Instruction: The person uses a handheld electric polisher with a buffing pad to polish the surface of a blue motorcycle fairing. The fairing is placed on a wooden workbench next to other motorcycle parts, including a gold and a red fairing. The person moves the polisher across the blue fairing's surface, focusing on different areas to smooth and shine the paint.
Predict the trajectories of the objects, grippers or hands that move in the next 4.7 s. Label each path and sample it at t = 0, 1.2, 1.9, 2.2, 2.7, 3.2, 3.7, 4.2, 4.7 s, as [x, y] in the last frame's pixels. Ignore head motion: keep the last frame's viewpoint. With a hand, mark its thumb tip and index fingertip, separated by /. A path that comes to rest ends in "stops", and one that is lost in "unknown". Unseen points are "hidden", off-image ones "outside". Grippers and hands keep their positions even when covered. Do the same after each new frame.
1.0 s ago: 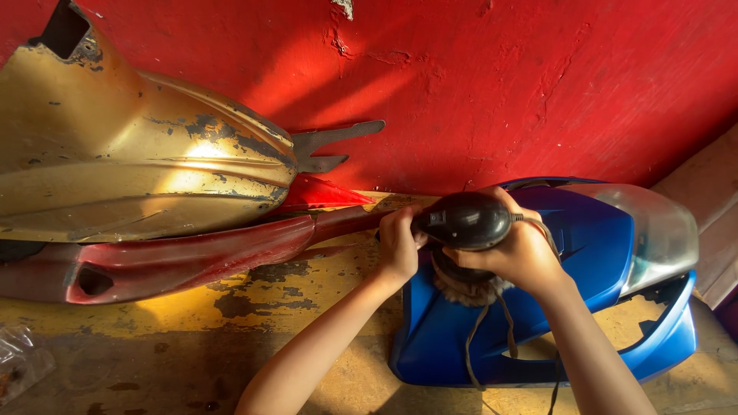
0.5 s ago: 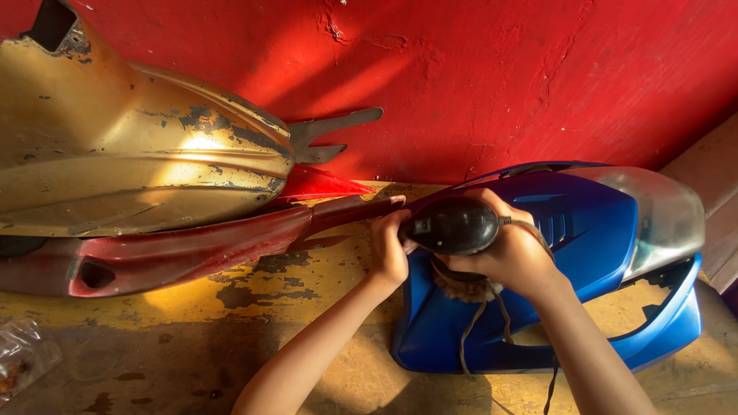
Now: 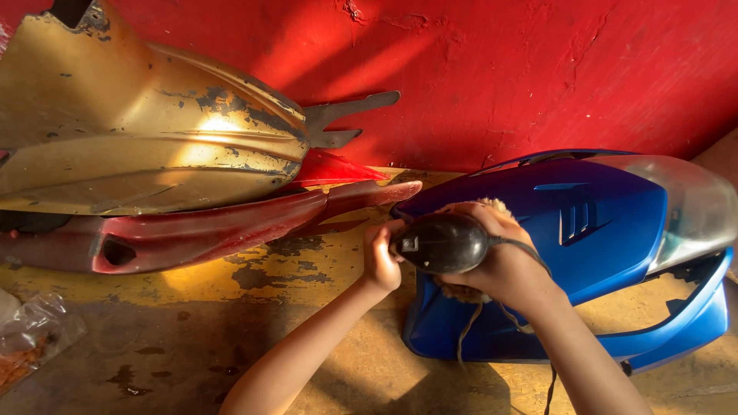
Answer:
black electric polisher with wool pad: [454, 247] [449, 312] [448, 325] [414, 325] [403, 336] [446, 374] [474, 368] [490, 368] [529, 383]
left hand: [383, 226]/[411, 241] [371, 304]/[386, 320] [371, 314]/[380, 334] [337, 319]/[361, 330] [331, 334]/[354, 344] [370, 384]/[382, 399] [424, 400]/[419, 407] [422, 378]/[413, 387] outside
right hand: [438, 274]/[448, 211] [442, 333]/[441, 285] [442, 349]/[445, 304] [409, 350]/[406, 305] [397, 368]/[391, 321] [449, 394]/[451, 383] [475, 409]/[483, 409] outside/[508, 398] outside

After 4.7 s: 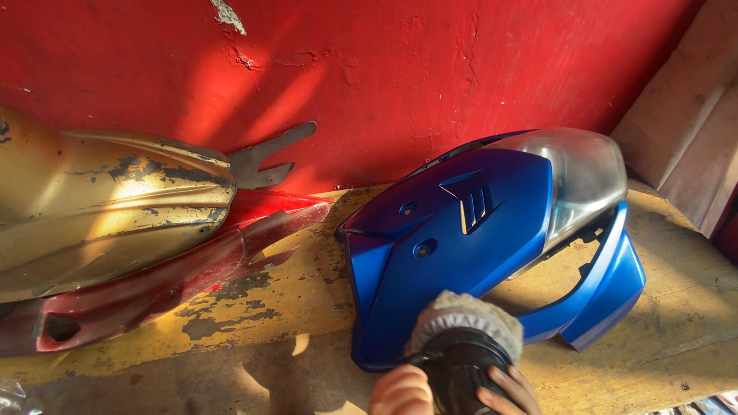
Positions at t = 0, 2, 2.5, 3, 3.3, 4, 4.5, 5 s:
black electric polisher with wool pad: [461, 363] [549, 376] [566, 371] [621, 384] [624, 361] [633, 365] [652, 369] [667, 368]
right hand: [485, 404]/[489, 399] outside [615, 411]/[602, 392] unknown

